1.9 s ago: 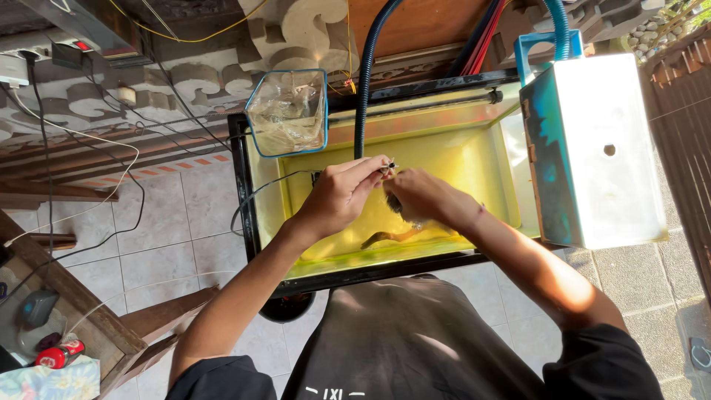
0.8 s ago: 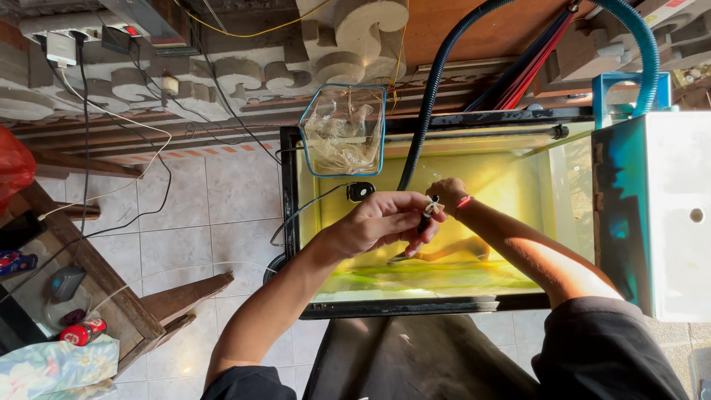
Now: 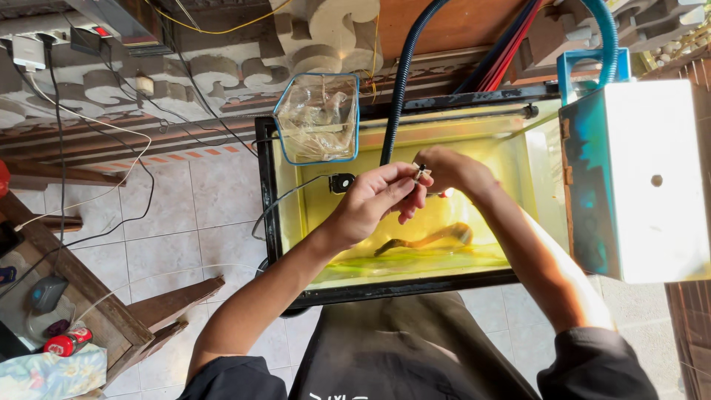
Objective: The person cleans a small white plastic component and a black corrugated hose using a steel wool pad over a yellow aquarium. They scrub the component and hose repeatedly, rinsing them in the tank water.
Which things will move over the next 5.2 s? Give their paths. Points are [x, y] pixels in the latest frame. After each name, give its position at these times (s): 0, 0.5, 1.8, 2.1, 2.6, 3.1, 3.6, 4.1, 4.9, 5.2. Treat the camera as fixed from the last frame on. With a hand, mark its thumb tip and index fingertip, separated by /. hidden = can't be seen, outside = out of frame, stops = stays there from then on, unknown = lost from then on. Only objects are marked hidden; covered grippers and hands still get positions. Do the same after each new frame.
small white impeller with black shaft: [419, 174] [436, 169] [460, 188] [455, 181] [447, 173] [453, 181] [455, 184] [457, 180] [447, 181] [438, 177]
steel wool pad: [448, 188] [498, 202] [495, 209] [515, 200] [501, 209] [492, 213] [488, 206] [488, 207] [519, 204] [543, 203]
left hand: [410, 182]/[428, 184] [429, 182]/[445, 174] [454, 204]/[462, 186] [451, 200]/[459, 184] [440, 185]/[456, 178] [448, 197]/[453, 176] [448, 197]/[454, 179] [448, 195]/[454, 179] [444, 196]/[450, 178] [434, 191]/[443, 176]
right hand: [425, 188]/[421, 179] [486, 189]/[497, 178] [484, 197]/[500, 189] [507, 186]/[524, 180] [490, 195]/[506, 192] [477, 197]/[496, 196] [476, 189]/[488, 185] [477, 190]/[486, 188] [513, 187]/[526, 187] [539, 183]/[551, 187]

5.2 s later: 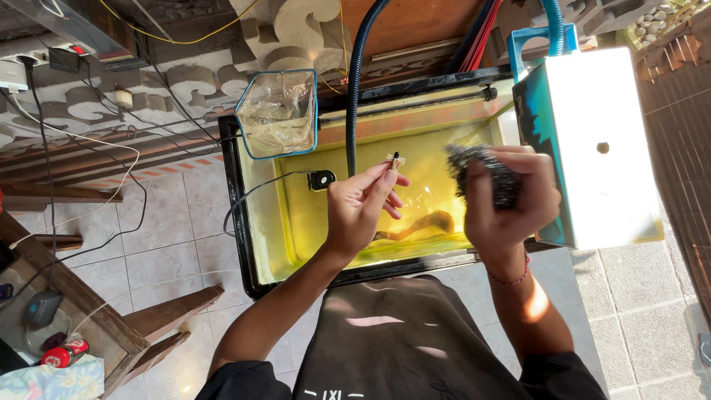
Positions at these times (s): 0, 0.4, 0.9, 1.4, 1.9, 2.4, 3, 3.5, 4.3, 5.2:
small white impeller with black shaft: [394, 161] [408, 175] [399, 165] [399, 167] [405, 174] [406, 170] [418, 184] [394, 153] [404, 164] [406, 178]
steel wool pad: [485, 177] [439, 187] [455, 190] [463, 180] [442, 184] [433, 192] [451, 185] [455, 194] [463, 187] [443, 178]
left hand: [390, 176]/[400, 161] [404, 189]/[409, 171] [396, 180]/[401, 162] [400, 182]/[400, 165] [403, 188]/[404, 170] [400, 188]/[404, 168] [412, 201]/[414, 181] [393, 168]/[394, 147] [403, 181]/[401, 158] [406, 191]/[406, 166]
right hand: [480, 158]/[492, 161] [424, 172]/[437, 170] [449, 175]/[458, 172] [459, 164]/[469, 161] [430, 170]/[440, 169] [426, 176]/[434, 174] [440, 168]/[450, 165] [446, 179]/[458, 173] [452, 175]/[463, 171] [431, 164]/[439, 158]

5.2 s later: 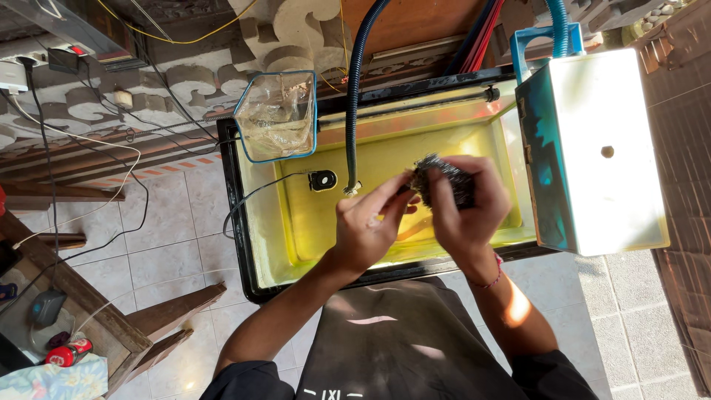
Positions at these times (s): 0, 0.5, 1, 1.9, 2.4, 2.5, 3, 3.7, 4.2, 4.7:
small white impeller with black shaft: [409, 181] [416, 183] [414, 173] [418, 179] [408, 166] [406, 166] [393, 183] [418, 189] [404, 186] [386, 191]
steel wool pad: [447, 182] [455, 174] [462, 176] [473, 184] [469, 189] [469, 191] [468, 191] [469, 193] [466, 195] [453, 203]
left hand: [409, 194]/[410, 169] [414, 198]/[414, 176] [412, 186]/[414, 169] [412, 181]/[426, 182] [405, 172]/[407, 163] [400, 169]/[406, 164] [388, 184]/[391, 180] [419, 184]/[418, 183] [392, 191]/[398, 180] [378, 200]/[379, 185]
right hand: [435, 168]/[443, 162] [447, 159]/[453, 158] [460, 158]/[472, 154] [463, 176]/[472, 170] [458, 191]/[468, 184] [458, 189]/[468, 184] [457, 190]/[469, 185] [459, 192]/[469, 184] [455, 194]/[465, 184] [446, 207]/[448, 193]

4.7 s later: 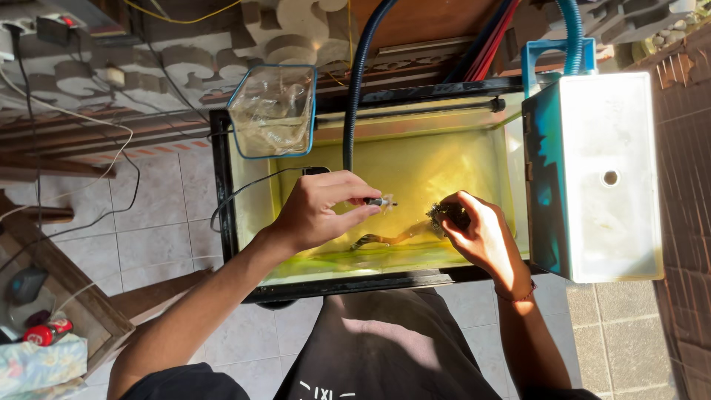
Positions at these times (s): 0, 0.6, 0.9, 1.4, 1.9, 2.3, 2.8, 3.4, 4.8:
small white impeller with black shaft: [381, 202] [318, 197] [283, 201] [256, 229] [237, 239] [244, 244] [258, 243] [276, 242] [317, 239]
steel wool pad: [449, 217] [409, 226] [348, 225] hidden hidden hidden [349, 207] [367, 221] [391, 208]
black and white aquarium pump: [315, 171] [315, 171] [315, 171] [315, 171] [307, 183] [293, 194] [324, 214] [326, 219] [338, 188]
left hand: [373, 210]/[374, 195] [316, 192]/[309, 194] [276, 200]/[277, 194] [250, 218]/[246, 195] [232, 229]/[232, 213] [234, 230]/[238, 214] [245, 226]/[257, 209] [286, 258]/[266, 224] [331, 259]/[312, 240]
right hand: [441, 220]/[445, 206] [390, 232]/[408, 222] [341, 238]/[352, 221] [313, 191]/[318, 184] [316, 194]/[306, 170] [298, 208]/[294, 187] [335, 223]/[331, 213] [334, 224]/[317, 203] [364, 181]/[351, 166]

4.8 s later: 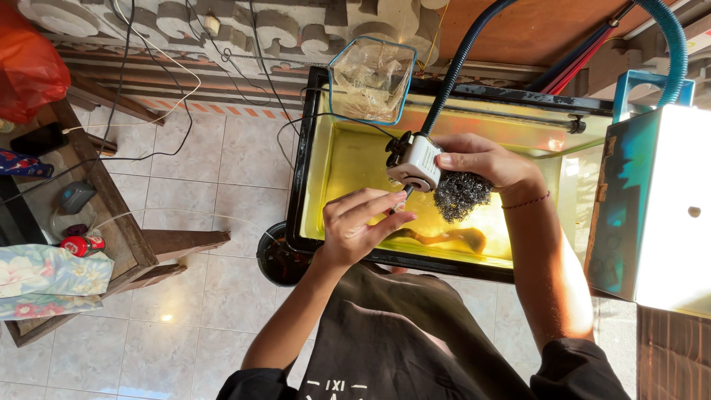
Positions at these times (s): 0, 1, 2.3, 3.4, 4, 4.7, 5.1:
steel wool pad: [461, 192] [450, 197] hidden [424, 194] [449, 197] [464, 195] [475, 188]
black and white aquarium pump: [414, 162] [405, 165] [356, 159] [371, 168] stops
left hand: [412, 217]/[402, 193] [388, 187]/[370, 190] [350, 188]/[338, 197] [364, 189]/[376, 169] [377, 186]/[382, 174] [421, 193]/[416, 183] [433, 193]/[424, 197]
right hand: [444, 159]/[429, 146] [431, 165]/[415, 148] [362, 177]/[360, 146] [416, 196]/[403, 185] [443, 192]/[434, 192] [457, 188]/[451, 186] [470, 178]/[462, 177]

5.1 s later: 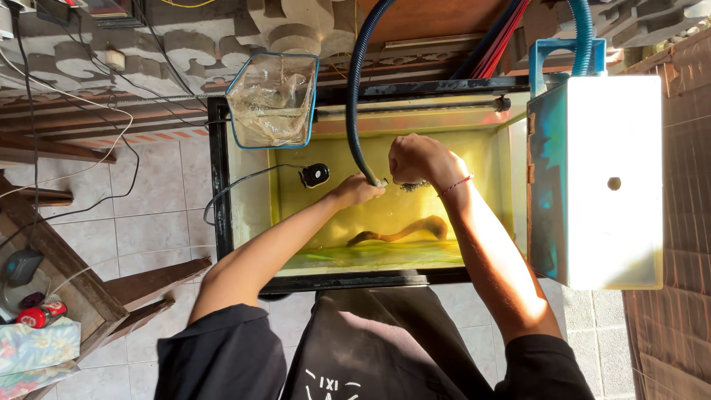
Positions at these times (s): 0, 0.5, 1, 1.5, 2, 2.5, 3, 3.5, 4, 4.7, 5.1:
steel wool pad: [413, 183] [417, 176] [435, 193] [429, 201] [436, 201] [412, 219] [414, 224] [413, 233] [411, 241] [410, 239] [399, 249]
black and blue corrugated hose: [357, 58] [332, 69] [308, 112] [340, 115] [352, 95] [337, 97] [334, 91] [330, 78] [323, 90] [333, 80] [324, 95]
left hand: [383, 190]/[377, 195] [390, 184]/[400, 184] [352, 191]/[374, 188] [375, 182]/[396, 176] [365, 185]/[382, 157] [371, 193]/[383, 158] [370, 201]/[385, 163] [373, 185]/[390, 151] [380, 203]/[381, 177] [363, 193]/[393, 158] [357, 189]/[387, 157]
right hand: [406, 174]/[399, 174] [411, 175]/[407, 171] [419, 189]/[417, 170] [430, 226]/[431, 164] [435, 213]/[430, 187] [393, 215]/[408, 196] [398, 210]/[412, 206] [397, 219]/[409, 219] [391, 226]/[403, 227] [388, 225]/[397, 218] [378, 232]/[385, 227]

